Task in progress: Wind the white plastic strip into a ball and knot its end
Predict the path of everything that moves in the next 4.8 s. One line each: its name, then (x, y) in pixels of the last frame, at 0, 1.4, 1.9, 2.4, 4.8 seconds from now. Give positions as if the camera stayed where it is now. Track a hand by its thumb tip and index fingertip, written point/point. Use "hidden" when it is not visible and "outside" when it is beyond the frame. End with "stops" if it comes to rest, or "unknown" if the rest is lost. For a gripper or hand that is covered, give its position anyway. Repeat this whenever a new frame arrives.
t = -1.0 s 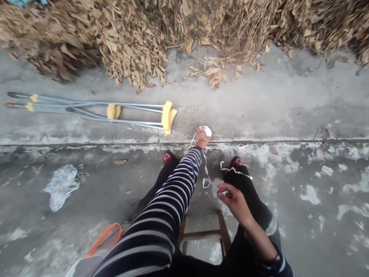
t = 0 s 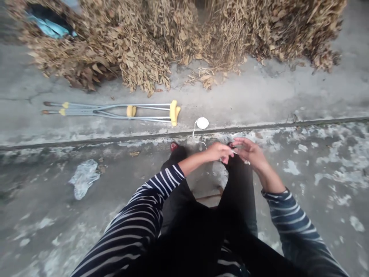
white plastic strip: (235, 152) (223, 124) (220, 149) (222, 152) (221, 158)
left hand: (235, 152)/(232, 157) (173, 122)/(181, 125) (231, 170)/(237, 158) (207, 150)/(207, 142) unknown
right hand: (233, 149)/(233, 140) (287, 180)/(279, 173) (227, 180)/(227, 170) (254, 212)/(239, 193) (224, 203)/(220, 166)

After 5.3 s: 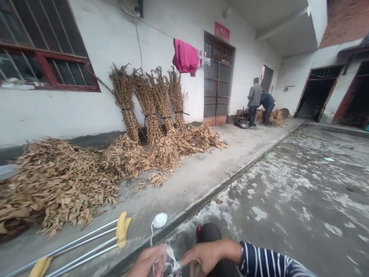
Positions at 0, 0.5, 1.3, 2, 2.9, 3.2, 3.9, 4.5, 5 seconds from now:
white plastic strip: (172, 262) (175, 242) (172, 234) (170, 231) (178, 270) (179, 237) (172, 244) (174, 276) (178, 256)
right hand: outside (184, 276)/(166, 239) (184, 255)/(169, 233) (180, 253)/(163, 231) outside (184, 245)/(174, 243) (179, 263)/(169, 247) outside/(168, 276) (188, 269)/(171, 270)

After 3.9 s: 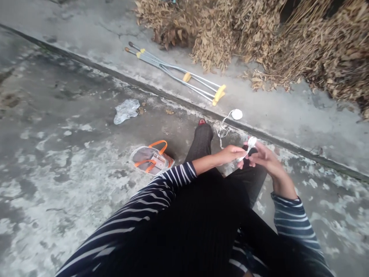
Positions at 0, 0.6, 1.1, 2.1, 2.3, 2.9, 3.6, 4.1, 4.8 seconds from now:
white plastic strip: (251, 143) (239, 157) (251, 154) (255, 142) (258, 142) (261, 143) (270, 139) (274, 135) (294, 127)
left hand: (250, 154)/(246, 161) (246, 148)/(240, 151) (250, 147)/(242, 152) (253, 148)/(243, 153) (251, 149)/(241, 153) (238, 123)/(236, 130) (260, 145)/(268, 130) (276, 126)/(272, 129) (267, 127)/(260, 134)
right hand: (248, 158)/(246, 141) (245, 169)/(235, 152) (255, 170)/(242, 154) (251, 161)/(248, 139) (250, 161)/(248, 140) (253, 158)/(254, 148) (266, 156)/(261, 139) (271, 159)/(265, 138) (277, 141)/(279, 127)

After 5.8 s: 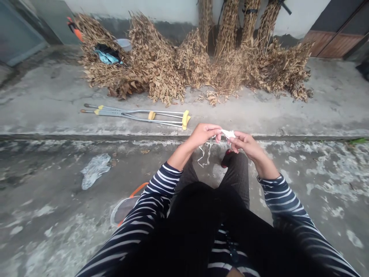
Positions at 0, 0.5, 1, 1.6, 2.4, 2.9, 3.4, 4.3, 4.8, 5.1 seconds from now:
white plastic strip: (229, 135) (232, 134) (229, 139) (226, 137) (225, 136) (220, 138) (219, 141) (218, 152) (218, 154) (222, 138)
left hand: (225, 134)/(223, 138) (209, 139)/(208, 142) (231, 143)/(235, 132) (228, 137)/(224, 137) (221, 131)/(218, 138) (219, 144)/(213, 151) (218, 135)/(219, 138) (216, 144)/(214, 147) (217, 148)/(215, 152) (221, 148)/(217, 154)
right hand: (229, 138)/(228, 141) (237, 133)/(231, 135) (230, 138)/(230, 143) (227, 137)/(227, 135) (227, 135)/(228, 134) (222, 135)/(222, 136) (220, 144)/(221, 141) (219, 150)/(221, 148) (219, 153)/(220, 151) (222, 140)/(225, 138)

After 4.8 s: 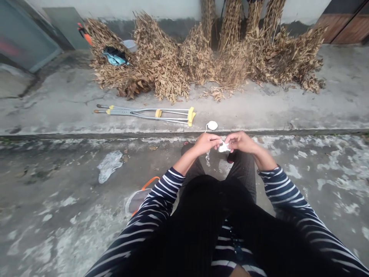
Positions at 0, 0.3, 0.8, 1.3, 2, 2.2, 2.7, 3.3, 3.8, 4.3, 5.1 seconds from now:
white plastic strip: (224, 147) (227, 131) (222, 139) (226, 143) (223, 139) (224, 134) (222, 136) (220, 136) (226, 126) (227, 121) (228, 120)
left hand: (223, 141)/(221, 145) (227, 141)/(223, 147) (223, 139)/(218, 147) (226, 137)/(223, 145) (223, 138)/(221, 144) (225, 141)/(221, 148) (220, 131)/(216, 137) (215, 139)/(218, 142) (220, 141)/(221, 143) (223, 138)/(222, 129) (223, 132)/(226, 135)
right hand: (225, 146)/(226, 144) (228, 132)/(231, 131) (227, 136)/(226, 138) (225, 142)/(226, 141) (224, 140)/(226, 138) (224, 134)/(227, 133) (222, 140)/(224, 136) (219, 139)/(218, 133) (225, 128)/(227, 125) (226, 123)/(229, 121) (226, 121)/(229, 119)

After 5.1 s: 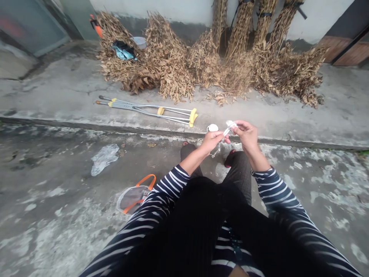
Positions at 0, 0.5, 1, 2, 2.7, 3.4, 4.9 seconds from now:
white plastic strip: (231, 125) (226, 129) (229, 127) (225, 134) (223, 143) (230, 136) (217, 139)
left hand: (225, 136)/(228, 139) (226, 136)/(226, 141) (229, 133)/(229, 140) (224, 140)/(225, 144) (225, 135)/(221, 140) (229, 142)/(230, 142) (219, 142)/(216, 147)
right hand: (230, 125)/(232, 124) (227, 130)/(226, 129) (229, 129)/(228, 128) (230, 135)/(226, 135) (224, 148)/(226, 142) (229, 138)/(231, 134) (218, 139)/(216, 136)

